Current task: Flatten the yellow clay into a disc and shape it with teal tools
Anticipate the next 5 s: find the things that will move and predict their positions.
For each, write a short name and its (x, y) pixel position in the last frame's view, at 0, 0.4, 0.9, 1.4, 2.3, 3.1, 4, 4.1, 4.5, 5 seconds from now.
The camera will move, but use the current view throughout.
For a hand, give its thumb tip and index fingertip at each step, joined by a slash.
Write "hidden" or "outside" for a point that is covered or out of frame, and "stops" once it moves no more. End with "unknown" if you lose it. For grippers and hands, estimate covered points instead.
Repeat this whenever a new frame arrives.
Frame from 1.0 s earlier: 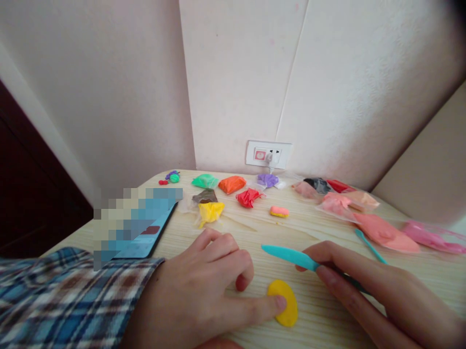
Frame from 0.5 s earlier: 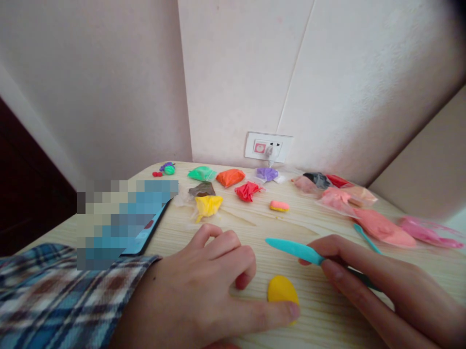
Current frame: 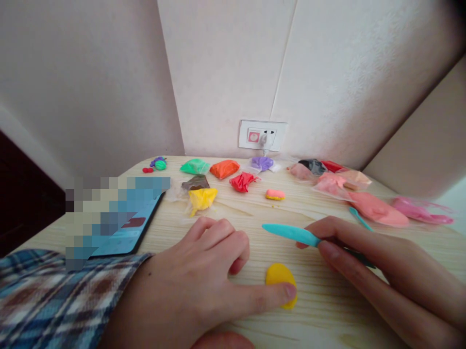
teal plastic clay knife: (317, 242) (318, 242) (317, 241) (322, 224) (319, 227) (320, 230) (317, 239) (318, 238) stops
left hand: outside/(296, 290) (263, 345)/(297, 292) (267, 337)/(292, 275) (248, 298)/(282, 277) (265, 332)/(294, 287) (267, 346)/(300, 291) (269, 314)/(291, 274) (272, 310)/(293, 266) (262, 307)/(302, 288) (258, 299)/(297, 284)
right hand: (326, 264)/(304, 229) (327, 264)/(304, 230) (327, 251)/(301, 242) (324, 224)/(307, 209) (321, 224)/(311, 234) (319, 226)/(309, 233) (319, 242)/(300, 233) (318, 240)/(300, 232) (318, 242)/(302, 234) (321, 231)/(302, 229)

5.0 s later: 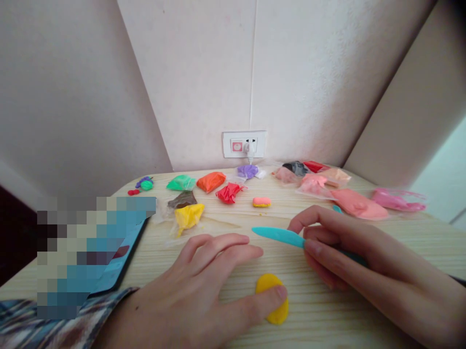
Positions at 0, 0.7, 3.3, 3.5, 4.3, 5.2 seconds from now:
left hand: (252, 320)/(288, 298) (249, 348)/(283, 293) (251, 321)/(266, 276) (249, 323)/(266, 279) (249, 329)/(275, 294) outside/(285, 295)

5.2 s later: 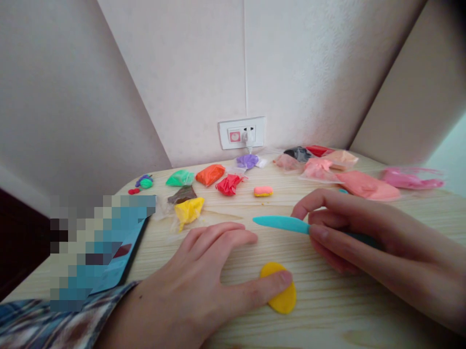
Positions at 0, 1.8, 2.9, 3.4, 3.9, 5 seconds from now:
left hand: (261, 342)/(291, 284) (262, 307)/(281, 283) unknown

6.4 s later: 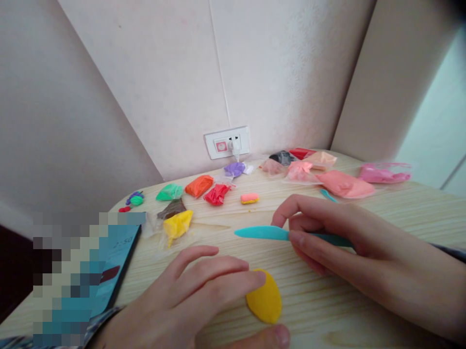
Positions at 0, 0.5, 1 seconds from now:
left hand: (263, 332)/(261, 285) (258, 333)/(276, 334) (258, 338)/(274, 335)

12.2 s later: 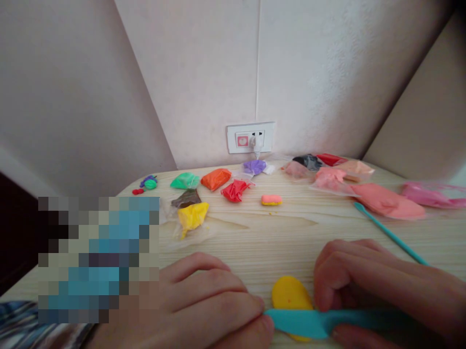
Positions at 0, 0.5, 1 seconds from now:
teal plastic clay knife: (335, 323) (336, 324) (337, 309)
left hand: (257, 338)/(269, 331) (255, 328)/(278, 308) (247, 324)/(269, 290)
right hand: (322, 325)/(326, 326) (318, 326)/(329, 330) (329, 316)/(328, 321)

